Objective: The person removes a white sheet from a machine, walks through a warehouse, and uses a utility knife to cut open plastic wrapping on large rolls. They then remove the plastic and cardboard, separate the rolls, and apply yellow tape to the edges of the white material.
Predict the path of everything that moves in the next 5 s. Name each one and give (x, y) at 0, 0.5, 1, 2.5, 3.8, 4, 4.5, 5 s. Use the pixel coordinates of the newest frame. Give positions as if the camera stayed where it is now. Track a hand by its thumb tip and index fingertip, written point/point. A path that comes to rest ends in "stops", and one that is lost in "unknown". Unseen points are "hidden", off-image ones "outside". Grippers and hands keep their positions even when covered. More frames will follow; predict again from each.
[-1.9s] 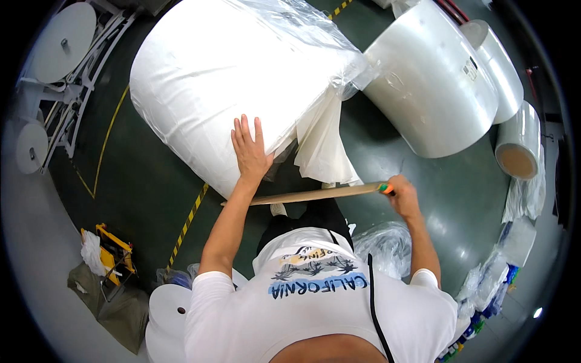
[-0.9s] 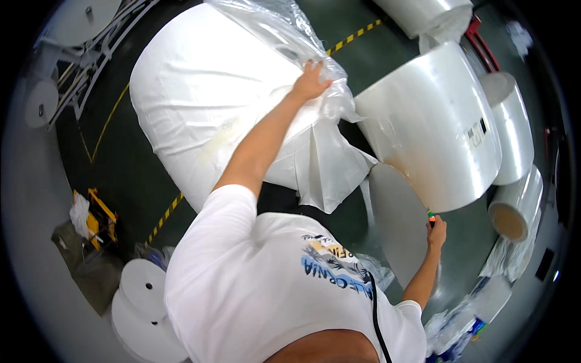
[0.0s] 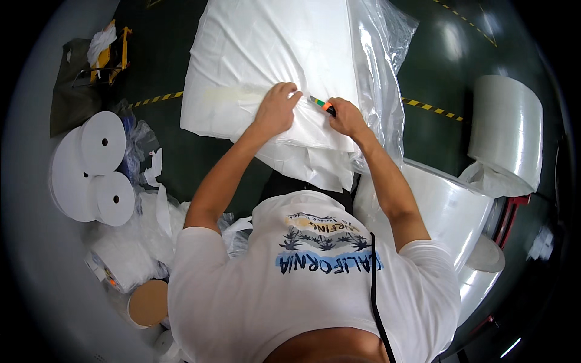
orange and green utility knife: (325, 106) (346, 151) (341, 144) (275, 86) (251, 51) outside outside outside
white wrapping sheet: (272, 86) (275, 90) (280, 63) (241, 52) outside stops
left hand: (291, 107)/(300, 93) (314, 149)/(311, 138) (292, 139)/(280, 137) (207, 116)/(220, 123) outside outside outside outside
right hand: (333, 115)/(330, 107) (344, 163)/(341, 160) (343, 153)/(337, 152) (265, 90)/(288, 89) (252, 44)/(250, 52) outside outside outside

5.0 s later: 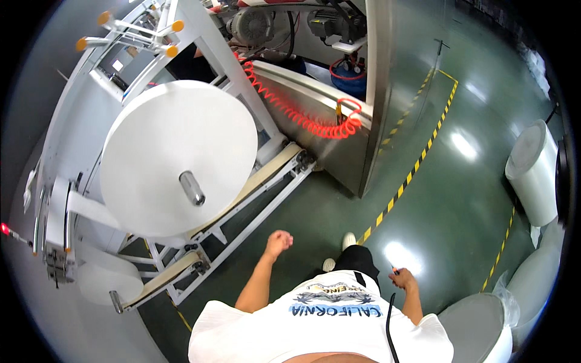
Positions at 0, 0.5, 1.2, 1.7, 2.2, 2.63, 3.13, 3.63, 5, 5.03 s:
round cardboard end disc: (468, 327) (468, 327) (468, 327) (468, 327) (468, 327) (450, 348) (432, 331) (399, 340) (347, 325) (346, 326)
orange and green utility knife: (396, 272) (388, 233) (368, 280) (349, 312) (418, 333) outside (446, 353) outside (354, 349) (354, 350)
white wrapping sheet: (502, 347) (502, 347) (502, 347) (502, 347) (502, 347) (502, 347) (502, 347) (502, 347) outside outside
left hand: (285, 238)/(288, 239) (307, 198)/(301, 204) (312, 187)/(306, 191) (361, 233)/(359, 230) (440, 274)/(438, 273) (483, 345)/(493, 348) (472, 325)/(474, 328) (456, 353)/(458, 345) (483, 350)/(481, 346) (478, 354)/(472, 350)
right hand: (388, 274)/(394, 279) (382, 238)/(385, 244) (369, 232)/(369, 240) (364, 303)/(360, 310) (419, 328)/(414, 330) outside (439, 357)/(443, 360) outside (363, 343)/(352, 349) (363, 343)/(352, 349)

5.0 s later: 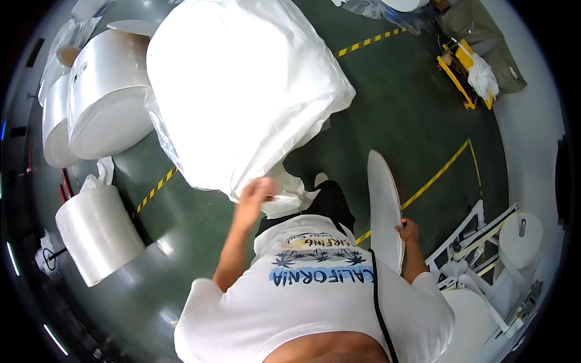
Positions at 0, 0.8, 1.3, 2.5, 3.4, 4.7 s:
round cardboard end disc: (385, 214) (394, 178) (379, 163) (415, 208) (435, 190) (426, 196)
orange and green utility knife: (404, 223) (420, 185) hidden (455, 207) (457, 197) (455, 207)
white wrapping sheet: (247, 100) (244, 80) (246, 101) (267, 57) (371, 111) (371, 111)
clear plastic wrap: (162, 132) (162, 132) (162, 132) hidden (226, 170) (412, 85)
left hand: (267, 181)/(271, 181) (316, 114)/(317, 140) (213, 200)/(241, 207) (391, 18)/(384, 19) (254, 138)/(252, 154) (448, 150)/(445, 151)
right hand: (394, 229)/(404, 222) (412, 198)/(417, 189) (401, 186)/(405, 178) (446, 212)/(452, 207) (447, 201)/(451, 205) (447, 205)/(447, 208)

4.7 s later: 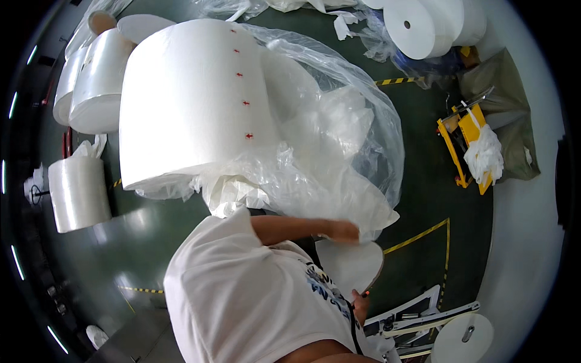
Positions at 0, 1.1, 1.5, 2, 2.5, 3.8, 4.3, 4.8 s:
round cardboard end disc: (351, 265) (392, 179) (333, 130) (294, 135) (283, 139) (376, 97) (406, 33) (410, 14)
orange and green utility knife: (365, 294) (392, 255) (345, 144) (296, 158) (285, 152) (441, 91) (484, 47) (447, 11)
clear plastic wrap: (336, 154) (229, 151) (143, 161) (114, 164) (144, 177) (244, 91) stops
left hand: (355, 242)/(355, 241) (137, 158)/(138, 160) (104, 167)/(105, 170) (71, 208)/(75, 210) (148, 223)/(153, 225) (242, 221)/(243, 222) (268, 170)/(270, 172) (311, 127)/(310, 132)
right hand: (354, 289)/(357, 290) (368, 231)/(394, 228) (332, 146)/(348, 136) (289, 164)/(300, 156) (275, 159)/(291, 152) (422, 84)/(436, 87) (469, 39)/(477, 47) (437, 9)/(443, 11)

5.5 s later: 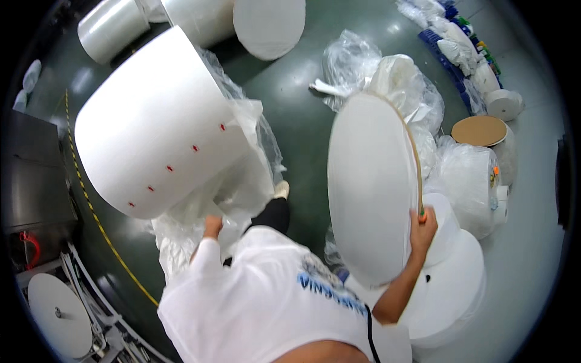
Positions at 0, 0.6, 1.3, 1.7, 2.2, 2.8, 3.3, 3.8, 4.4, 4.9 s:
large white fabric roll: (163, 123) (163, 123) (163, 123) (163, 123) (163, 123) (163, 123) (163, 123) (163, 123) (163, 123) (143, 84)
round cardboard end disc: (374, 191) (346, 22) outside outside outside stops
orange and green utility knife: (422, 216) (389, 15) outside outside outside outside outside outside (210, 19) (231, 48)
glossy wrapped roll with label: (200, 18) (200, 18) (200, 18) (200, 18) outside outside outside outside stops
left hand: (221, 207)/(223, 209) (247, 150)/(247, 150) (293, 79)/(294, 79) (223, 29)/(225, 31) (146, 15)/(150, 18) (170, 16)/(174, 18) outside/(183, 1) (213, 12)/(221, 13) (122, 119)/(127, 120) (95, 147)/(92, 164)
right hand: (415, 211)/(423, 219) (383, 13)/(388, 13) outside outside outside outside outside outside (212, 25)/(208, 26) (221, 44)/(216, 42)

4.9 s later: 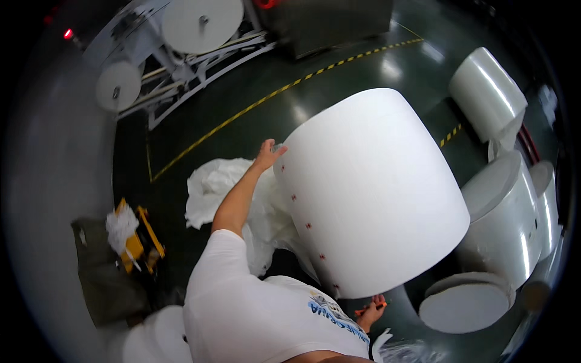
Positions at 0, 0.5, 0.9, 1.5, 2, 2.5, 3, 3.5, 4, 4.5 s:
large white fabric roll: (372, 191) (378, 197) (372, 196) (352, 202) (354, 205) (336, 201) (325, 198) (340, 181) (345, 188) (356, 200)
orange and green utility knife: (360, 312) (368, 313) (388, 306) (433, 266) (444, 262) (444, 266) (338, 216) (316, 208) (312, 232) (330, 280)
left hand: (285, 151)/(273, 142) (299, 140)/(299, 136) (306, 131)/(303, 129) (334, 111)/(320, 107) (321, 124)/(310, 116) (290, 132)/(287, 121) (296, 141)/(295, 139) (306, 144)/(306, 142) (310, 142)/(309, 143) (307, 136)/(304, 134)
right hand: (371, 303)/(381, 294) (363, 308)/(368, 306) (385, 301)/(390, 300) (421, 265)/(419, 271) (438, 259)/(432, 265) (432, 267)/(439, 271) (334, 222)/(339, 215) (311, 211)/(314, 205) (308, 237)/(310, 231) (325, 278)/(330, 276)

